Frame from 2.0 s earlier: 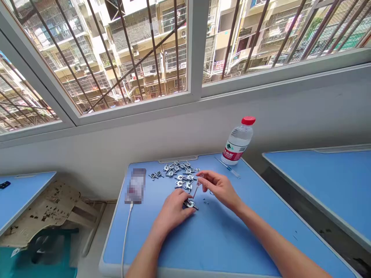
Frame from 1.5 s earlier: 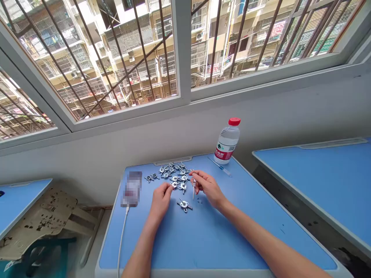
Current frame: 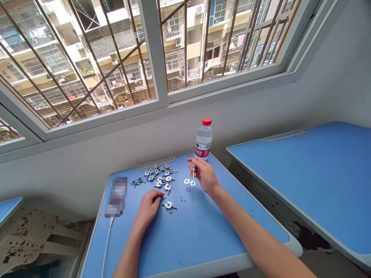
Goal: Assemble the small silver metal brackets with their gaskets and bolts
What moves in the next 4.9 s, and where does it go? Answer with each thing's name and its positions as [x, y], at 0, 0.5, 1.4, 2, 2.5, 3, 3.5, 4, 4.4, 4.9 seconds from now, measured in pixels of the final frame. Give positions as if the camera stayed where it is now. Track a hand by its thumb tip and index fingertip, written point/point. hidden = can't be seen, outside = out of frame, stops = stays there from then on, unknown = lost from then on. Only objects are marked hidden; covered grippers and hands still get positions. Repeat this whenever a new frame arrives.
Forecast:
small silver hex key: [193, 171] [199, 168] [168, 197] [168, 200] hidden hidden hidden hidden hidden hidden
left hand: [159, 197]/[165, 196] [160, 211]/[168, 202] [172, 212]/[173, 209] [171, 212]/[173, 212] [172, 212]/[174, 210] [173, 211]/[174, 213] [172, 212]/[174, 211] [174, 212]/[176, 211] [173, 212]/[176, 213] [171, 213]/[174, 213]
right hand: [190, 159]/[189, 161] [197, 155]/[195, 158] [169, 192]/[166, 195] [170, 196]/[164, 200] [168, 198]/[159, 202] [165, 198]/[166, 201] [167, 195]/[163, 200] [167, 197]/[158, 196] [166, 196]/[164, 202] [168, 196]/[161, 199]

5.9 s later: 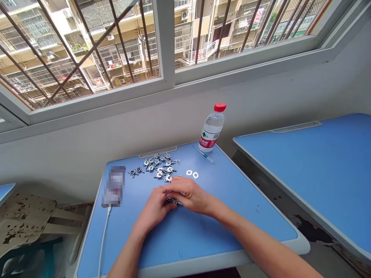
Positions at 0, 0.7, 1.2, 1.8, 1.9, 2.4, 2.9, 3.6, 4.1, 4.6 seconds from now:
right hand: [169, 191]/[162, 198] [171, 185]/[167, 190] [174, 188]/[171, 194] [174, 189]/[165, 189] [177, 189]/[165, 188] [178, 188]/[179, 193] [177, 188]/[167, 187] [175, 189]/[167, 190] [172, 187]/[175, 191] [178, 187]/[166, 187]

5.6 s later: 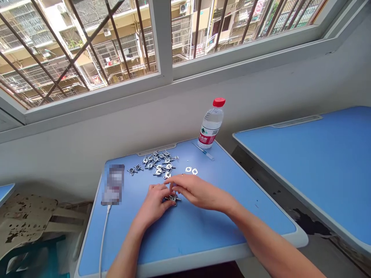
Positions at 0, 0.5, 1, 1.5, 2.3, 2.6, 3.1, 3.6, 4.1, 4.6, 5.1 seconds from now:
right hand: [174, 188]/[164, 189] [174, 187]/[167, 193] [174, 184]/[169, 189] [178, 185]/[168, 190] [177, 186]/[166, 187] [177, 187]/[167, 189] [177, 184]/[172, 190] [174, 184]/[167, 188] [171, 189]/[161, 193] [170, 190]/[165, 196] [169, 195]/[154, 193]

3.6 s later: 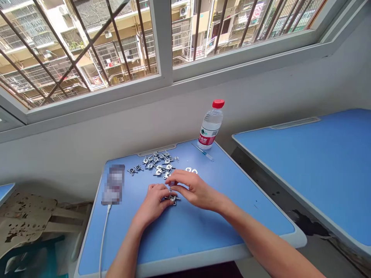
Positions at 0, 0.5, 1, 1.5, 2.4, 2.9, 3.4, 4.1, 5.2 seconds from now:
small silver hex key: [171, 190] hidden hidden hidden hidden hidden hidden hidden [174, 165]
silver bracket assembly: [173, 198] [172, 199] [173, 200] [172, 199] [171, 197] hidden hidden hidden [152, 182]
left hand: [172, 200]/[178, 198] [172, 201]/[176, 201] [172, 199]/[176, 202] [168, 198]/[173, 199] [174, 197]/[175, 203] [166, 193]/[169, 200] [167, 194]/[168, 201] [172, 195]/[171, 204] [152, 182]/[154, 180]
right hand: [173, 184]/[167, 188] [171, 189]/[161, 193] [170, 190]/[164, 196] [169, 195]/[154, 193] [168, 188]/[163, 196] [168, 201]/[159, 206] [170, 200]/[162, 205] [171, 190]/[165, 201] [181, 163]/[176, 162]

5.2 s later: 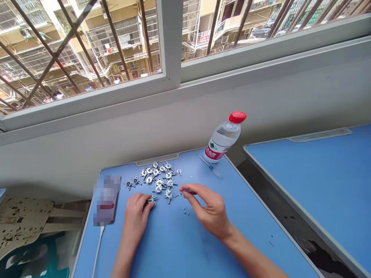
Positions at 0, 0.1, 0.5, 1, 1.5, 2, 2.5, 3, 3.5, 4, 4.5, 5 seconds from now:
small silver hex key: [178, 195] [181, 192] [190, 184] [197, 180] [199, 177] [201, 177] [204, 173] [204, 172] [202, 174] [202, 175] [200, 178] [196, 180]
silver bracket assembly: [151, 199] [147, 196] [148, 190] hidden hidden hidden [146, 193] stops
small silver ring plate: [179, 171] [179, 171] [179, 171] [179, 171] [179, 171] [179, 171] [181, 171] [185, 178] [184, 185] [184, 193] stops
left hand: [151, 201]/[153, 198] [147, 198]/[149, 195] [147, 193]/[148, 187] [169, 192]/[175, 187] [163, 181]/[173, 178] [159, 173]/[167, 176] [176, 171]/[182, 171] [179, 180]/[187, 175] [185, 188]/[190, 188] [152, 167]/[161, 167] [132, 178]/[142, 169] [129, 189]/[136, 177]
right hand: [187, 192]/[181, 191] [190, 188]/[184, 187] [198, 178]/[194, 176] [203, 172]/[197, 171] [205, 172]/[199, 170] [207, 171]/[202, 169] [211, 168]/[206, 166] [213, 167]/[208, 165] [210, 167]/[206, 166] [209, 168]/[206, 167] [207, 171]/[203, 169] [202, 173]/[199, 170]

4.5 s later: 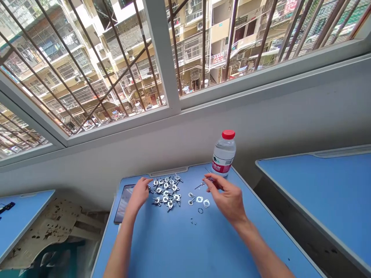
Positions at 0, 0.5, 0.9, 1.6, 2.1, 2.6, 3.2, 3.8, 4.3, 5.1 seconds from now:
small silver hex key: [200, 185] [197, 188] [198, 189] [198, 194] [205, 183] hidden hidden hidden hidden hidden
dark metal bracket base: [144, 192] [144, 192] [147, 203] [176, 220] [176, 221] [180, 225] [181, 227] [181, 226] [180, 226] [179, 224]
small silver ring plate: [191, 202] [191, 202] [191, 202] [191, 202] [191, 202] [191, 198] [183, 220] [181, 223] stops
left hand: [145, 185]/[154, 179] [143, 195]/[149, 185] [144, 205]/[146, 203] [178, 224]/[179, 224] [176, 227]/[178, 222] [180, 230]/[182, 226] [178, 230]/[180, 228] [180, 230]/[181, 220] [177, 228]/[181, 226] [177, 229]/[179, 225]
right hand: [205, 179]/[204, 178] [201, 181]/[201, 180] [201, 183]/[200, 181] [198, 186]/[195, 183] [202, 183]/[198, 178] [197, 195]/[192, 194] [191, 218]/[191, 223] [187, 222]/[187, 226] [188, 218]/[185, 224] [207, 196]/[204, 200]

